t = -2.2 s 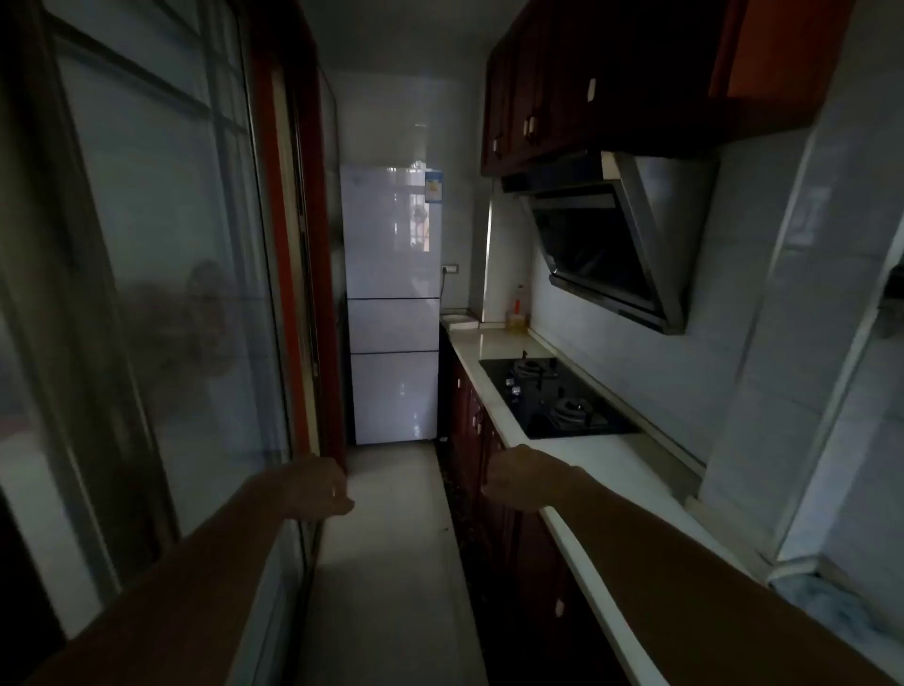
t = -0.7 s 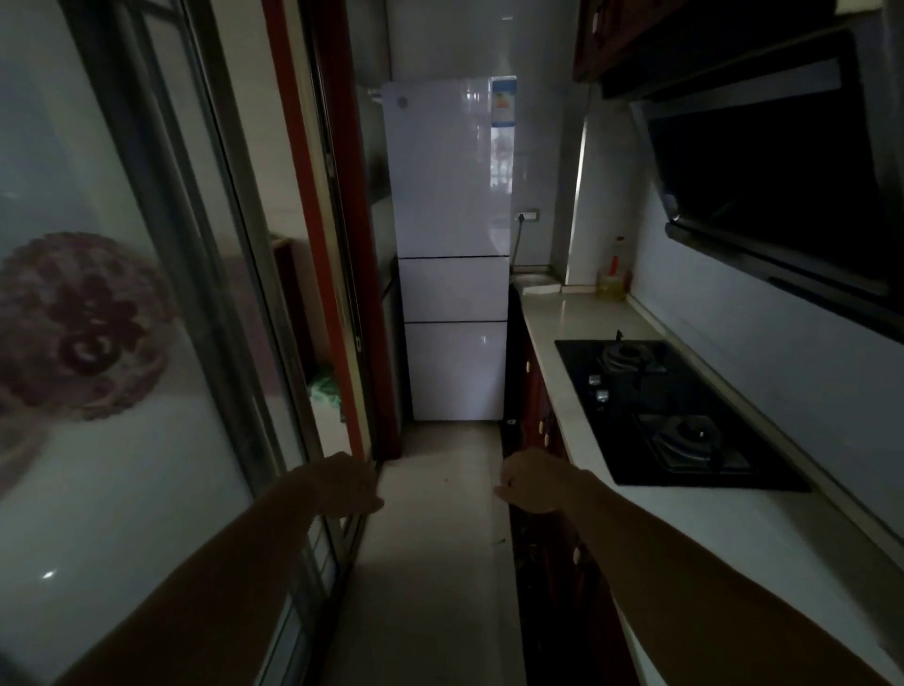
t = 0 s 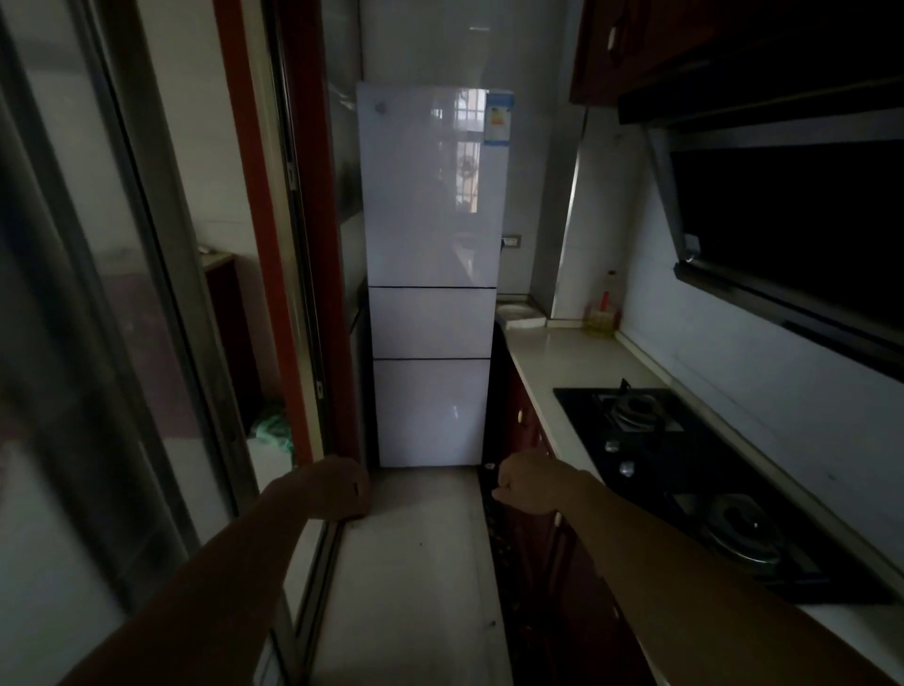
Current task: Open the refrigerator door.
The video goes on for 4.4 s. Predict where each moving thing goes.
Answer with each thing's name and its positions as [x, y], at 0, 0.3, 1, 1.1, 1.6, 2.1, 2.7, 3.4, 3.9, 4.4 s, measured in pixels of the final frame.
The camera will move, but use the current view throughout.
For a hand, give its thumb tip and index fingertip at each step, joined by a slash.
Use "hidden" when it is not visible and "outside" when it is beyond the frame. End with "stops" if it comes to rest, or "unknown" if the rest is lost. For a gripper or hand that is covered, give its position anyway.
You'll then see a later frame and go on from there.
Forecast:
white upper refrigerator door: [434, 190] [434, 190] [434, 190] [434, 190] [434, 190] [434, 190] [434, 190] [424, 174] [420, 178] [425, 184]
left hand: [366, 499]/[359, 500] [369, 456]/[363, 459] [382, 359]/[375, 357] [383, 355]/[377, 355] [383, 312]/[379, 315] [384, 297]/[378, 300] [377, 278]/[370, 277] [385, 240]/[370, 233] stops
right hand: [499, 488]/[527, 500] [488, 448]/[502, 456] [455, 356]/[465, 360] [452, 350]/[461, 353] [422, 310]/[432, 313] [418, 293]/[427, 297] [398, 269]/[399, 270] [367, 231]/[368, 223] [371, 234]/[371, 219] [366, 223]/[365, 223]

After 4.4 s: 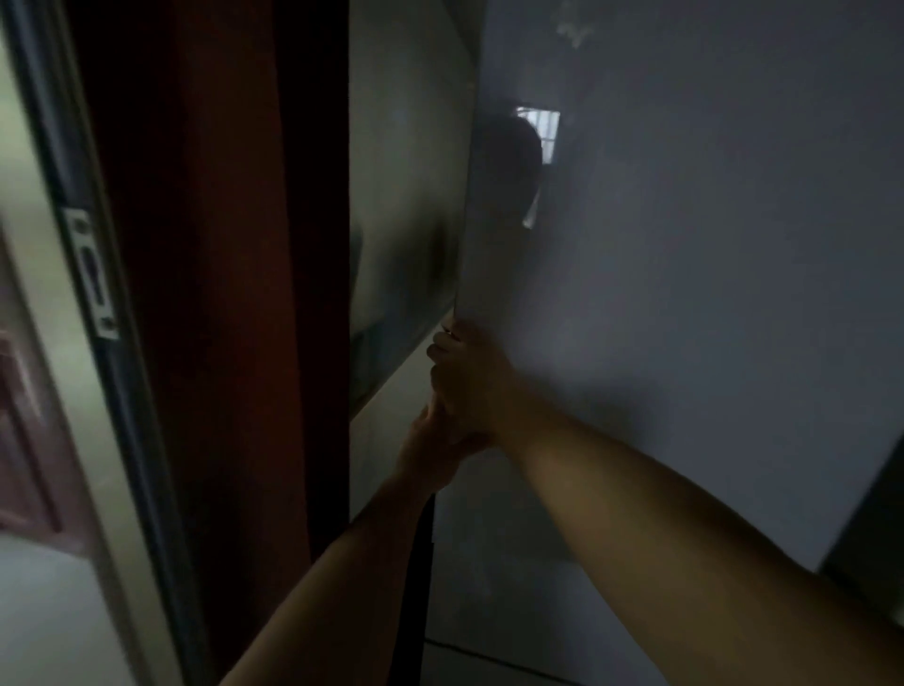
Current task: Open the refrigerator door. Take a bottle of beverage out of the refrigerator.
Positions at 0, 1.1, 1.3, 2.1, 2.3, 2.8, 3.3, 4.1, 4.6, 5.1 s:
white upper refrigerator door: [664, 297] outside outside outside outside outside outside [798, 489] stops
left hand: [489, 436]/[460, 389] outside outside unknown
right hand: [455, 382]/[453, 379] outside outside unknown

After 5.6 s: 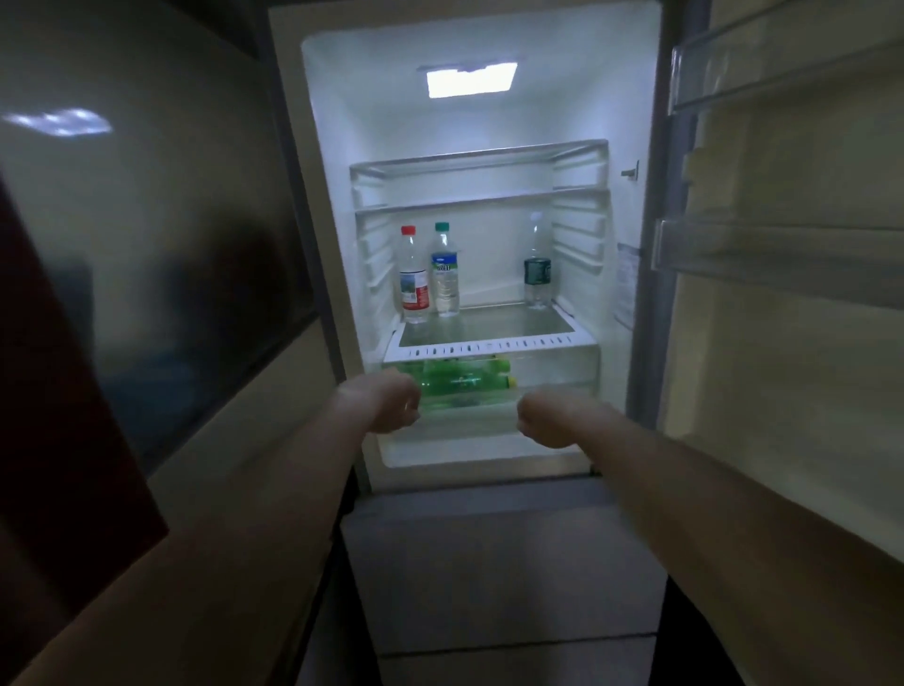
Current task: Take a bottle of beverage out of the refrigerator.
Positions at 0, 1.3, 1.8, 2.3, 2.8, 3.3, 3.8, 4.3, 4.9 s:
clear plastic fridge drawer: [490, 386] [490, 389] [490, 396] [493, 402] [495, 408] [496, 416] [499, 424] [492, 420] [492, 420]
left hand: [416, 411]/[411, 413] [468, 341]/[468, 330] [469, 342]/[468, 330] [469, 343]/[468, 331] [468, 342]/[468, 330] [468, 342]/[468, 330] [466, 341]/[467, 330] [461, 340]/[462, 333] [471, 371]/[453, 384]
right hand: [520, 421]/[535, 429] [482, 375]/[477, 393] [482, 382]/[477, 400] [484, 389]/[477, 408] [484, 393]/[481, 413] [487, 404]/[488, 419] [490, 414]/[487, 428] [544, 319]/[543, 331] [494, 395]/[495, 394]

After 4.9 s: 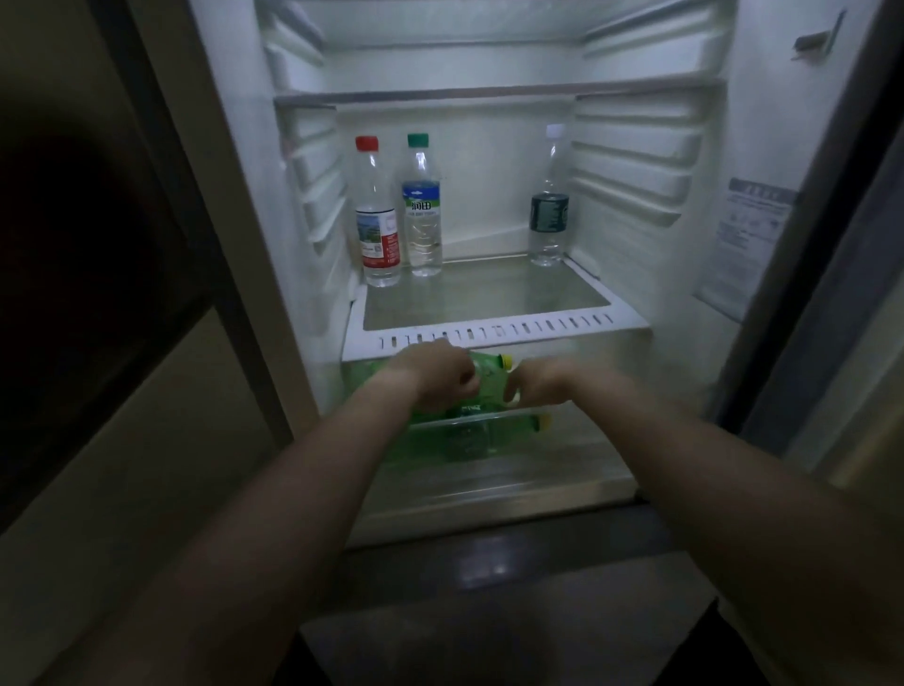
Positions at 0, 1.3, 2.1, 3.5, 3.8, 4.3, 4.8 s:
clear plastic fridge drawer: [508, 441] [508, 441] [508, 441] [519, 441] [511, 428] [503, 422] [499, 417]
green soda bottle with yellow cap: [459, 436] [441, 400] [463, 346] [445, 311] [440, 309] [446, 284] [477, 253]
left hand: [480, 375]/[452, 394] [459, 433]/[460, 389] [502, 368]/[492, 343] [472, 280]/[457, 318] [469, 281]/[460, 313] [470, 259]/[458, 278] [503, 246]/[481, 260]
right hand: [510, 405]/[507, 400] [499, 359]/[495, 343] [538, 383]/[549, 356] [513, 426]/[564, 364] [505, 411]/[555, 353] [501, 404]/[548, 353] [501, 394]/[545, 348]

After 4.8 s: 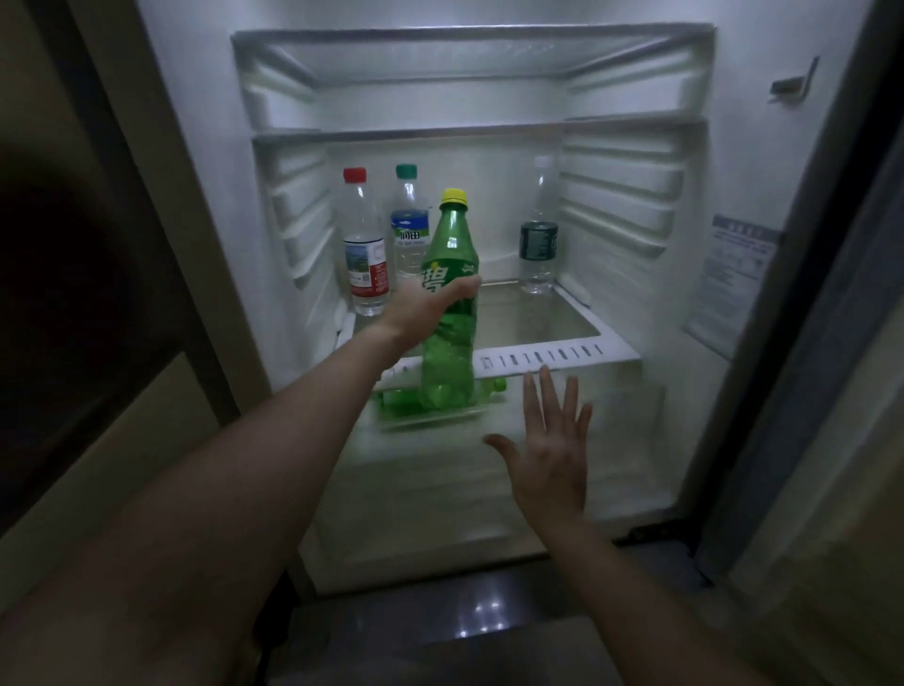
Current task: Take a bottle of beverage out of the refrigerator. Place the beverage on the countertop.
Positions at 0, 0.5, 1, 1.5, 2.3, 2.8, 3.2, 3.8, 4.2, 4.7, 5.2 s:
clear plastic fridge drawer: [487, 453] [493, 447] [491, 426] [477, 423] [477, 423] [477, 423] [477, 423] [477, 423] hidden hidden hidden
green soda bottle with yellow cap: [449, 301] [470, 312] [458, 342] [468, 412] outside hidden hidden hidden hidden hidden hidden
left hand: [487, 281]/[467, 293] [506, 293]/[487, 303] [488, 329]/[477, 338] [500, 385]/[504, 379] outside/[466, 679] unknown
right hand: [488, 429]/[534, 381] [486, 419]/[533, 369] [478, 409]/[518, 367] [547, 439]/[557, 399] outside/[517, 643] unknown

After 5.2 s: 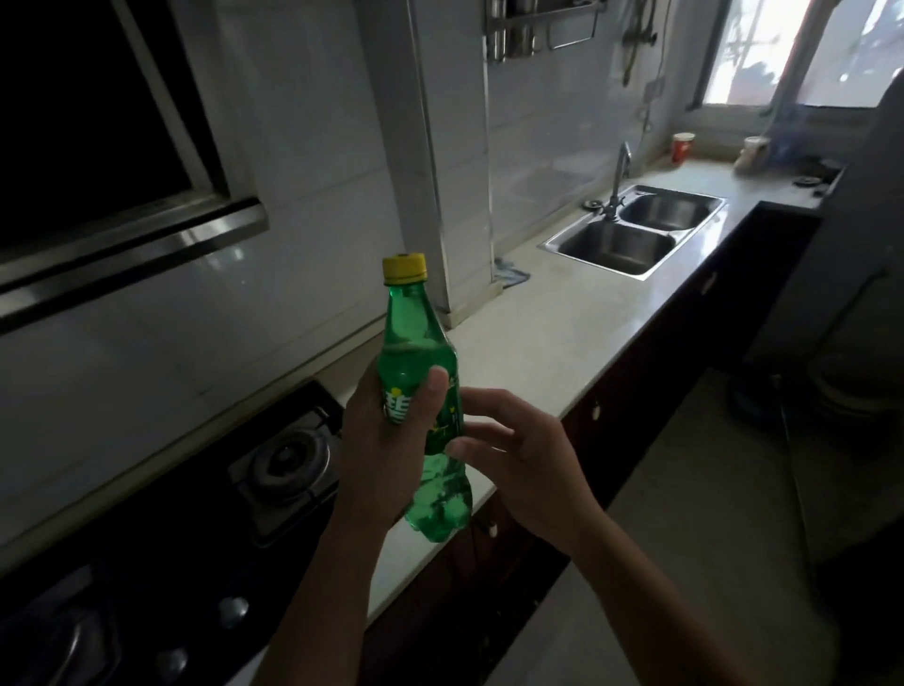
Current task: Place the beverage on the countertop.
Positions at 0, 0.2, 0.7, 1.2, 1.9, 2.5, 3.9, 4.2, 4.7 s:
green soda bottle with yellow cap: [422, 403] [491, 366] [607, 302] [677, 224] [659, 208] [688, 204] [603, 214] [558, 240] [540, 263]
left hand: [435, 372]/[435, 360] [510, 334]/[491, 334] [634, 276]/[608, 288] [699, 203]/[682, 215] [675, 194]/[657, 207] [706, 191]/[680, 205] [617, 214]/[599, 210] [578, 234]/[555, 232] [557, 255]/[534, 256]
right hand: [450, 446]/[449, 394] [514, 403]/[509, 363] [620, 335]/[615, 309] [684, 256]/[688, 236] [666, 231]/[660, 218] [694, 226]/[690, 212] [610, 231]/[600, 224] [568, 248]/[558, 243] [552, 269]/[544, 262]

